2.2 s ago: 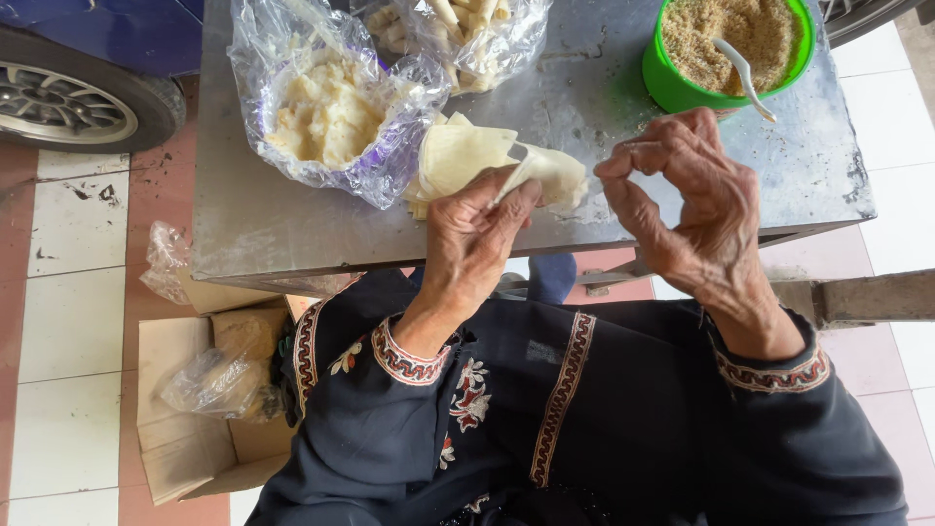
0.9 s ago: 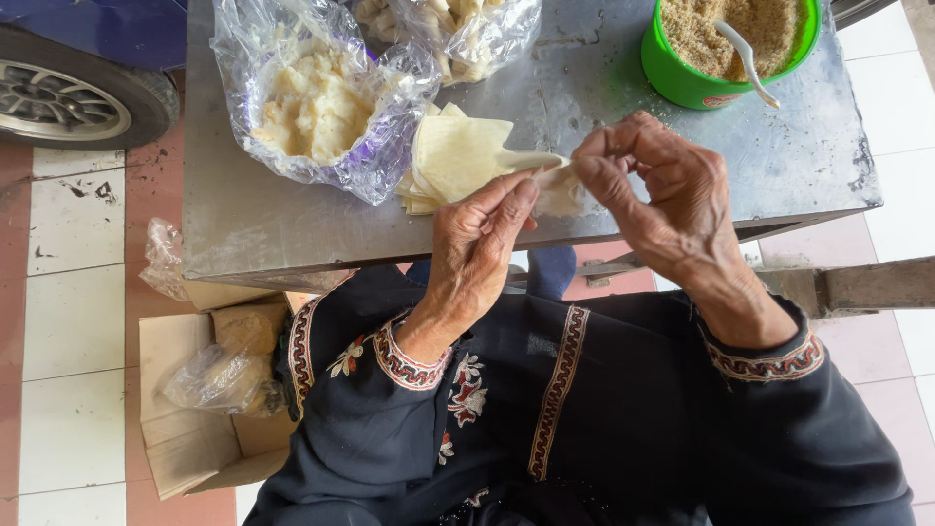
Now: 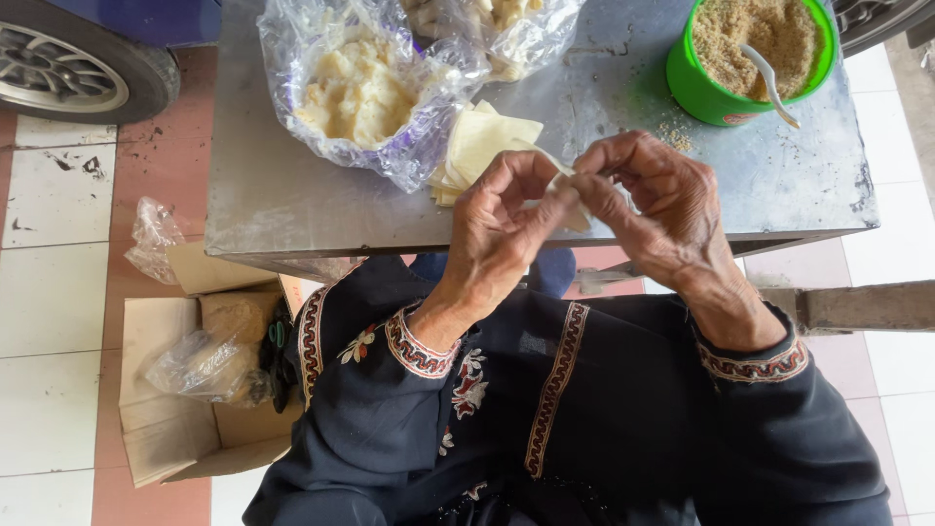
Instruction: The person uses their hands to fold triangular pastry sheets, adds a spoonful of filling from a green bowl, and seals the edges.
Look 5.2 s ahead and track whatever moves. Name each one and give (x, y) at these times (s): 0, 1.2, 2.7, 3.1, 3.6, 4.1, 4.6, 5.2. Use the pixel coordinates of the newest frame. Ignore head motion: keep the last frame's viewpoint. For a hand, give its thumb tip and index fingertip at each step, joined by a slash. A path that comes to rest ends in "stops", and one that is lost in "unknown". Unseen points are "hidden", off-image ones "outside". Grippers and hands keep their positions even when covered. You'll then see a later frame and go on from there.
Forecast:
thin triangular pastry sheet: (564, 187) (456, 128) (594, 168) (604, 168) stops
left hand: (566, 200)/(559, 182) (439, 158)/(426, 100) (572, 189)/(576, 110) (568, 207)/(576, 186) (569, 213)/(587, 182) (584, 225)/(583, 200) (598, 243)/(579, 207) (585, 229)/(549, 244)
right hand: (591, 183)/(591, 169) (485, 140)/(497, 112) (607, 150)/(634, 101) (635, 172)/(641, 151) (626, 223)/(625, 208) (663, 217)/(650, 204) (656, 183)/(629, 161) (399, 151)/(358, 127)

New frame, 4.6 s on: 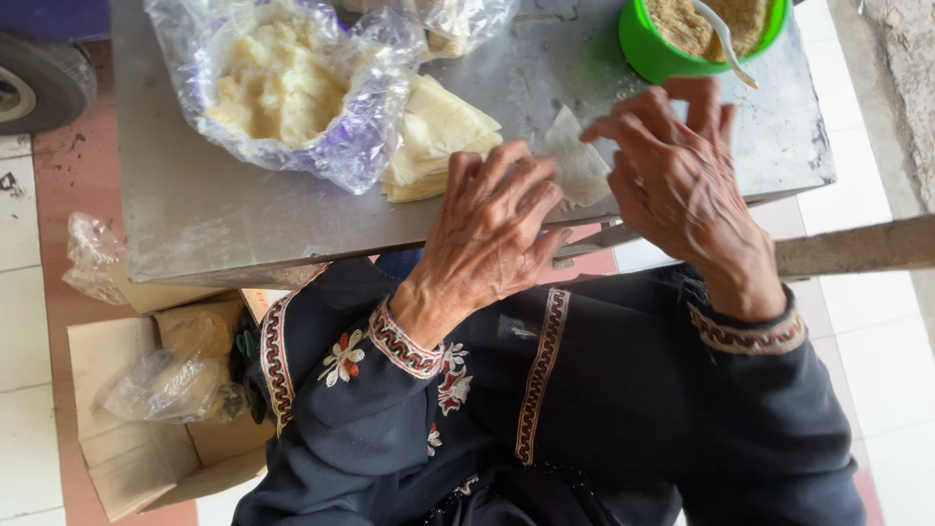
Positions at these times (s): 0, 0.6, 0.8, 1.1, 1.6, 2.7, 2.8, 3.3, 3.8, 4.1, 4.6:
left hand: (570, 231)/(548, 194) (555, 216)/(519, 233) (556, 220)/(530, 233) (557, 217)/(536, 222) (559, 217)/(544, 223) (562, 238)/(562, 186) stops
right hand: (625, 162)/(596, 141) (346, 147)/(295, 124) (331, 140)/(297, 125) (346, 143)/(311, 114) (345, 138)/(317, 112) (609, 156)/(589, 126) (613, 154)/(588, 126) (626, 153)/(593, 126) (646, 157)/(607, 124) (612, 152)/(582, 116) (655, 153)/(615, 137)

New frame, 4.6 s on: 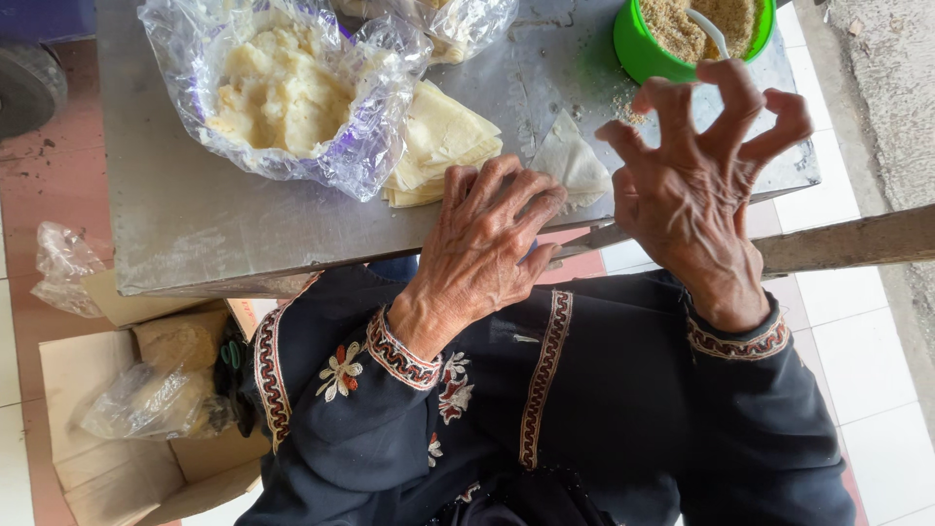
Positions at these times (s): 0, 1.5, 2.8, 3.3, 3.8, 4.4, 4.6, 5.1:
white plastic spoon: (713, 35) (748, 8) (702, 83) (630, 151) (635, 162) (744, 64) stops
left hand: (553, 250)/(558, 198) (550, 260)/(560, 196) (536, 217)/(518, 182) (527, 218)/(512, 185) (518, 209)/(518, 201) (529, 198)/(536, 191) stops
right hand: (649, 159)/(609, 145) (795, 7)/outside (784, 67)/(749, 89) (673, 134)/(659, 137) (676, 166)/(668, 171) (714, 100)/(741, 56) (699, 141)/(708, 135) (590, 232)/(596, 202)

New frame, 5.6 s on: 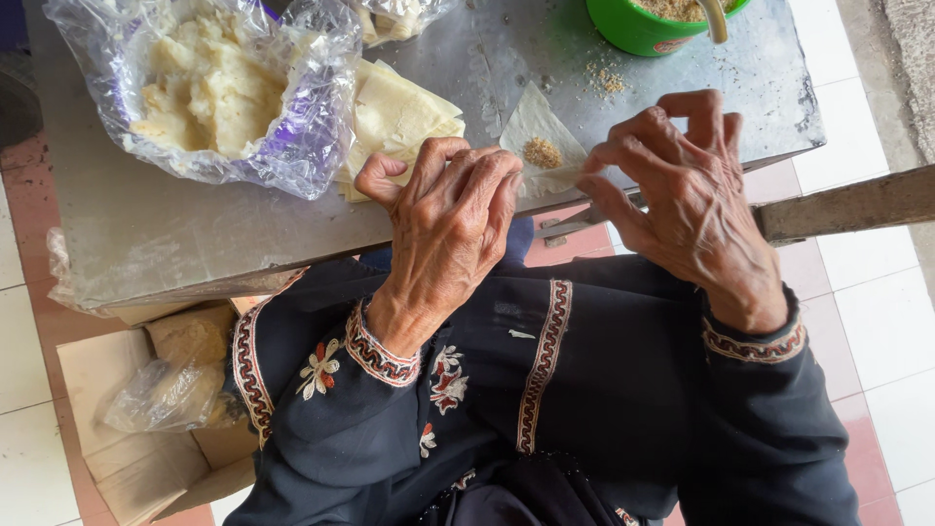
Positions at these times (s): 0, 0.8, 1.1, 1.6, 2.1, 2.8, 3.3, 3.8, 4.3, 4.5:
thin triangular pastry sheet: (538, 146) (538, 143) (542, 145) (535, 149) (529, 138) (531, 138) (532, 133) (527, 120) stops
left hand: (512, 182)/(515, 168) (528, 189)/(536, 150) (527, 186)/(538, 148) (534, 194)/(534, 134) (536, 183)/(527, 103) (515, 151)/(526, 100) (515, 145)/(522, 88) (514, 141)/(519, 82) (520, 151)/(526, 134) (515, 148)/(525, 133)
right hand: (576, 191)/(591, 168) (577, 174)/(589, 159) (584, 173)/(578, 151) (565, 205)/(547, 151) (548, 180)/(542, 160) (541, 144)/(541, 118) (553, 144)/(539, 133) (534, 151)/(534, 137) (535, 152)/(538, 128) (538, 152)/(541, 136)

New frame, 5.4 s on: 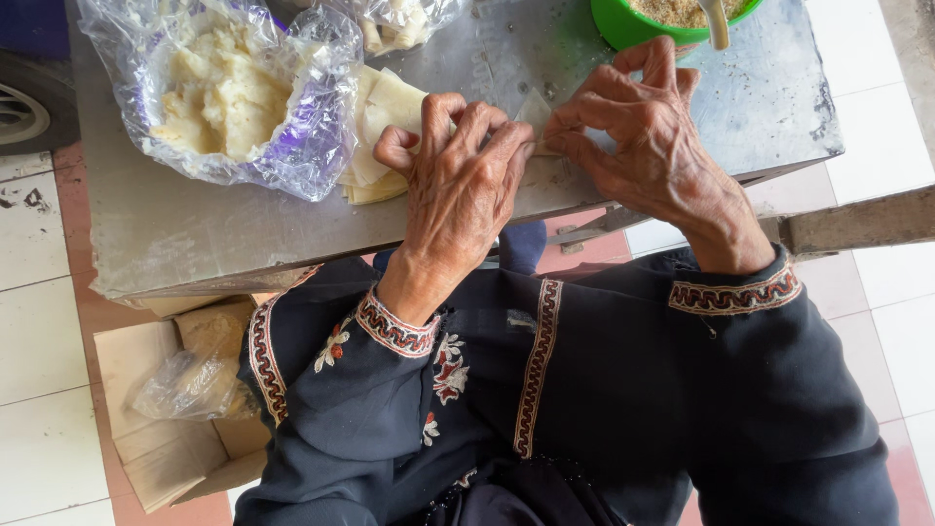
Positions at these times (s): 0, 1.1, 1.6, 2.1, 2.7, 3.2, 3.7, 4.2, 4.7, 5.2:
thin triangular pastry sheet: (538, 126) (536, 127) (541, 124) (543, 128) (543, 122) (543, 120) (549, 117) (552, 112) (537, 103) (513, 84)
left hand: (523, 155)/(524, 143) (518, 144)/(520, 134) (519, 147)/(523, 126) (523, 139)/(525, 124) (518, 133)/(522, 122) (516, 130)/(523, 118) (515, 126)/(525, 119) (525, 132)/(533, 110) (503, 131)/(514, 75) (476, 130)/(467, 80)
right hand: (550, 147)/(558, 131) (554, 139)/(551, 132) (557, 144)/(555, 132) (560, 135)/(556, 125) (551, 135)/(557, 125) (561, 124)/(559, 112) (590, 130)/(565, 109) (601, 130)/(564, 95) (584, 135)/(544, 101) (565, 121)/(544, 79)

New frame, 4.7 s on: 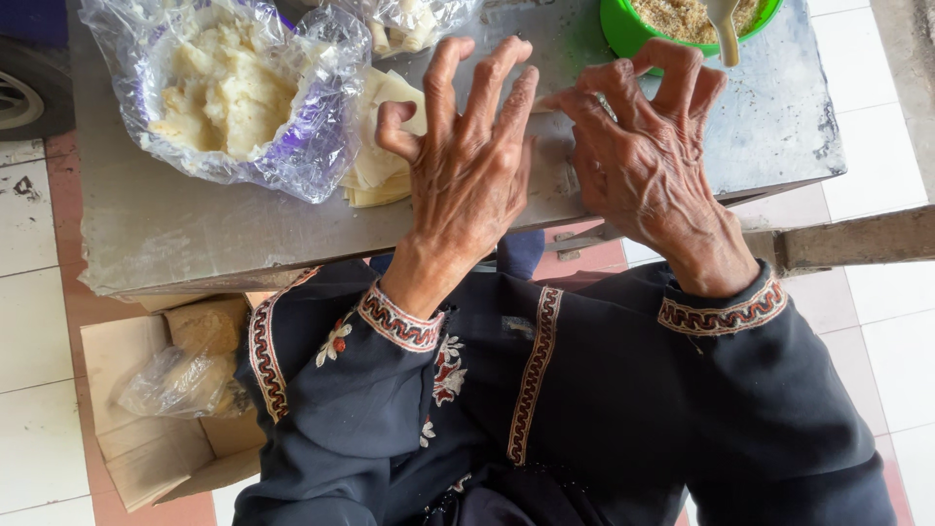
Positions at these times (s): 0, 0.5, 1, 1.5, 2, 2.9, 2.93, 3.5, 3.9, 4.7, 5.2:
thin triangular pastry sheet: (545, 105) (521, 86) (509, 101) (504, 126) (516, 129) (518, 138) (521, 137) (518, 120) hidden hidden hidden
thin triangular pastry sheet: hidden hidden hidden hidden hidden hidden hidden hidden hidden (404, 110) (477, 136)
left hand: (509, 132)/(523, 77) (484, 130)/(477, 80) (511, 138)/(489, 72) (513, 149)/(499, 95) (514, 144)/(511, 118) (526, 164)/(517, 130) (525, 169)/(518, 126) (519, 151)/(499, 121) (532, 209)/(502, 174) (385, 157)/(335, 118) (462, 180)/(391, 89)
right hand: (591, 139)/(553, 104) (572, 124)/(553, 81) (527, 116)/(525, 101) (519, 148)/(529, 118) (523, 167)/(539, 127) (520, 171)/(543, 136) (523, 170)/(545, 135) (516, 139)/(533, 108) outside (436, 137)/(435, 106) (527, 89)/(513, 91)

